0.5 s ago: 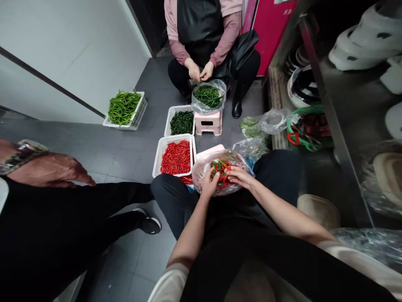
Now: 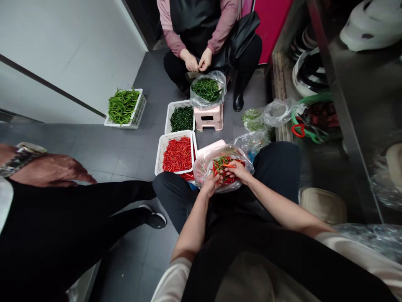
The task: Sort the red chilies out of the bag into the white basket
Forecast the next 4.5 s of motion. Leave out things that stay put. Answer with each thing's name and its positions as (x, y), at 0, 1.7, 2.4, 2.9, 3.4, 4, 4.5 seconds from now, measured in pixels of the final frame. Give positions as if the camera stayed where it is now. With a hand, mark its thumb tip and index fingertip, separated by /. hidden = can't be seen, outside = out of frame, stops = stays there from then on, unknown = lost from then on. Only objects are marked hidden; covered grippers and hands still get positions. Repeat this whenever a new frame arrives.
right hand: (225, 168)/(228, 167) (223, 173)/(227, 175) (223, 168)/(225, 169) (220, 174)/(222, 176) (221, 171)/(224, 177) (223, 169)/(224, 177) (222, 188)/(230, 188)

